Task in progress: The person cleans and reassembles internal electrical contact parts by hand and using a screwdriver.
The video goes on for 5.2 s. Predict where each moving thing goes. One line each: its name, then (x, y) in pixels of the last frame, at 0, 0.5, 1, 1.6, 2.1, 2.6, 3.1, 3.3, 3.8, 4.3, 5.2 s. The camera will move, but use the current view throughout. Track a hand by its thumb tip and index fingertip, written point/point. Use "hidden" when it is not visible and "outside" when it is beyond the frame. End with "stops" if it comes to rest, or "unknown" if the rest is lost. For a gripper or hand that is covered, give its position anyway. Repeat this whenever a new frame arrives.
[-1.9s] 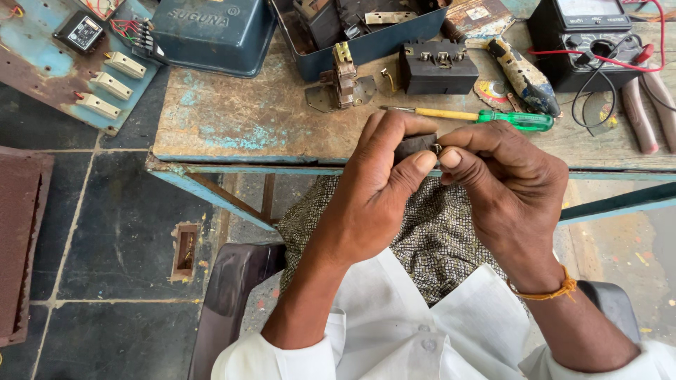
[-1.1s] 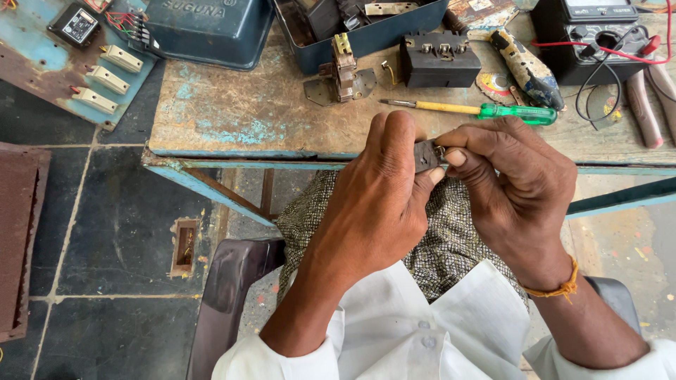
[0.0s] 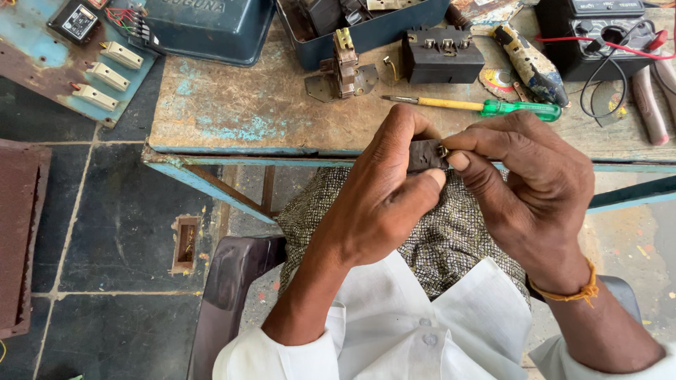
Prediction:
small black contact block: (426, 156) (420, 150) (444, 170) (451, 173) (448, 179) (451, 180) (450, 184) (452, 184) (447, 161) (452, 167) (452, 166)
tiny metal contact clip: (443, 151) hidden hidden hidden hidden hidden hidden hidden (463, 168) stops
left hand: (434, 176)/(427, 151) (441, 149)/(446, 150) (438, 145)/(455, 152) (440, 151)/(457, 153) (436, 152)/(460, 157) (441, 156)/(465, 158) (435, 158)/(464, 160) (436, 159)/(465, 161) (459, 171)/(466, 159) (456, 186)/(454, 150) (458, 182)/(468, 151)
right hand: (448, 156)/(455, 139) (446, 156)/(460, 143) (455, 155)/(468, 143) (468, 158)/(468, 144) (470, 165)/(469, 147) (469, 170)/(473, 152) (463, 174)/(472, 157) (466, 172)/(472, 154) (475, 174)/(474, 163) (484, 171)/(470, 168) (490, 172)/(477, 164)

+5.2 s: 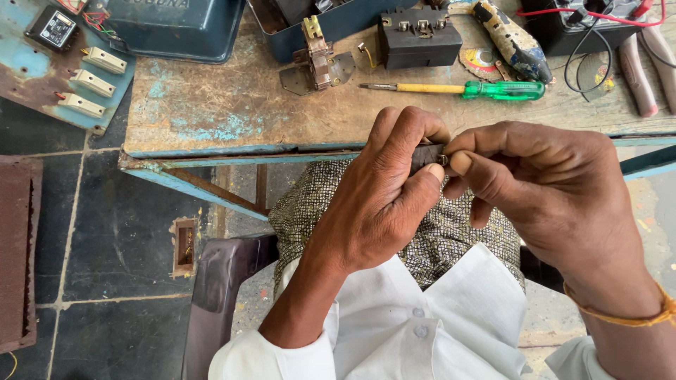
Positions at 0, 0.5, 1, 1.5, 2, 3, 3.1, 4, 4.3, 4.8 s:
tiny metal contact clip: (444, 159) (447, 159) (456, 163) stops
left hand: (432, 173)/(441, 140) (438, 174)/(443, 145) (445, 176)/(450, 153) (447, 178)/(449, 152) (447, 176)/(448, 152) (445, 179)/(449, 151) (446, 179)/(447, 157) (444, 177)/(449, 160) (445, 158)/(448, 167) (437, 168)/(449, 164)
right hand: (465, 160)/(453, 152) (462, 167)/(457, 146) (467, 171)/(463, 163) (466, 173)/(465, 162) (464, 173)/(467, 163) (461, 168)/(466, 164) (463, 168)/(468, 161) (461, 165)/(469, 157) (459, 167)/(471, 153) (460, 168)/(474, 154)

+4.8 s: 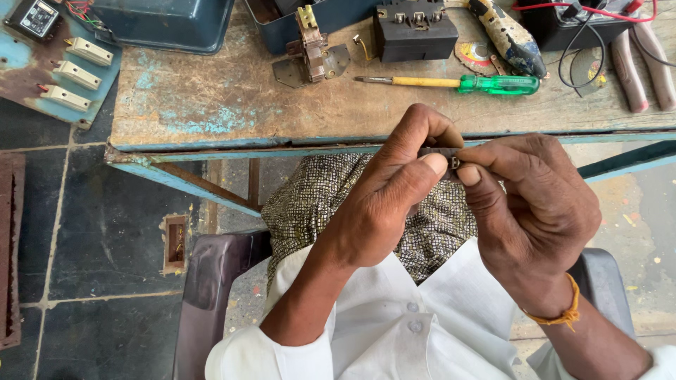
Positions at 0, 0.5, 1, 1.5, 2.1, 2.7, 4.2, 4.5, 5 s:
small black contact block: (439, 155) (440, 151) (449, 163) (445, 161) (436, 167) (438, 171) (441, 168) (439, 168) (436, 165)
tiny metal contact clip: (454, 163) (463, 159) (470, 157) (469, 162) (462, 165) stops
left hand: (437, 163)/(449, 159) (449, 159)/(448, 146) (472, 186)/(466, 138) (471, 182)/(457, 150) (463, 180)/(451, 155) (450, 183)/(465, 163) (458, 184)/(465, 159) (454, 188)/(459, 164) (447, 183)/(458, 157)
right hand: (460, 163)/(475, 149) (469, 155)/(478, 145) (483, 163)/(476, 147) (483, 157)/(469, 155) (483, 161)/(464, 159) (482, 162)/(462, 165) (480, 173)/(466, 163) (474, 172)/(463, 177) (476, 169)/(463, 164)

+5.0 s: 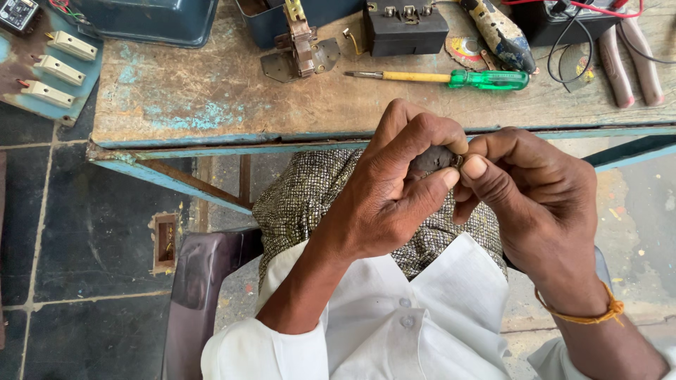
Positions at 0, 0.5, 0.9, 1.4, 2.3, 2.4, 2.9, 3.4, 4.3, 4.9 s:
small black contact block: (432, 160) (429, 161) (430, 161) (429, 161) (424, 161) (424, 161) (420, 158) (413, 150) (327, 103) (329, 109)
green and yellow screwdriver: (445, 78) (445, 78) (445, 78) (445, 78) (445, 78) (445, 78) (445, 78) (445, 78) (468, 132) (458, 162)
tiny metal contact clip: (459, 160) (458, 161) (457, 164) (457, 163) (452, 169) (451, 170) (447, 166) (439, 156) (349, 101) (349, 108)
left hand: (443, 178)/(454, 152) (444, 176)/(453, 153) (446, 180)/(455, 158) (444, 177)/(453, 155) (443, 185)/(446, 169) (444, 186)/(445, 169) (435, 181)/(438, 169) (430, 168)/(432, 155) (346, 109)/(345, 96) (348, 115)/(349, 103)
right hand: (472, 164)/(458, 159) (469, 168)/(455, 153) (471, 167)/(454, 162) (474, 163)/(457, 159) (465, 175)/(452, 164) (463, 175)/(451, 166) (458, 177)/(453, 171) (467, 157)/(454, 156) (484, 165)/(489, 131) (479, 197)/(472, 161)

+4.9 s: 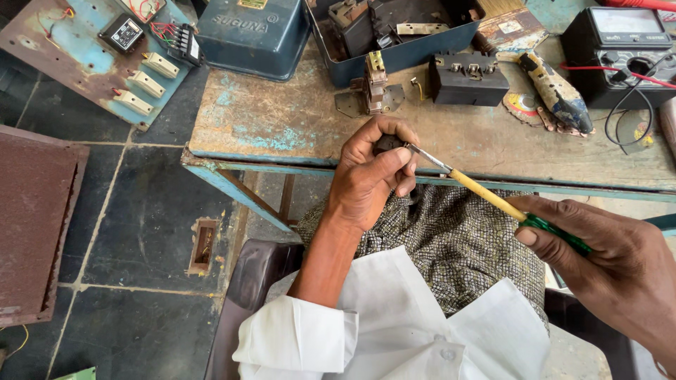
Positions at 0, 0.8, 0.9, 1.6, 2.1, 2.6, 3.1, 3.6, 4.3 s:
left hand: (405, 152)/(408, 142) (407, 157)/(410, 144) (407, 160)/(408, 147) (411, 167)/(412, 158) (407, 161)/(408, 150) (407, 157)/(408, 147) (407, 160)/(408, 148) (407, 157)/(406, 145) (411, 160)/(412, 150)

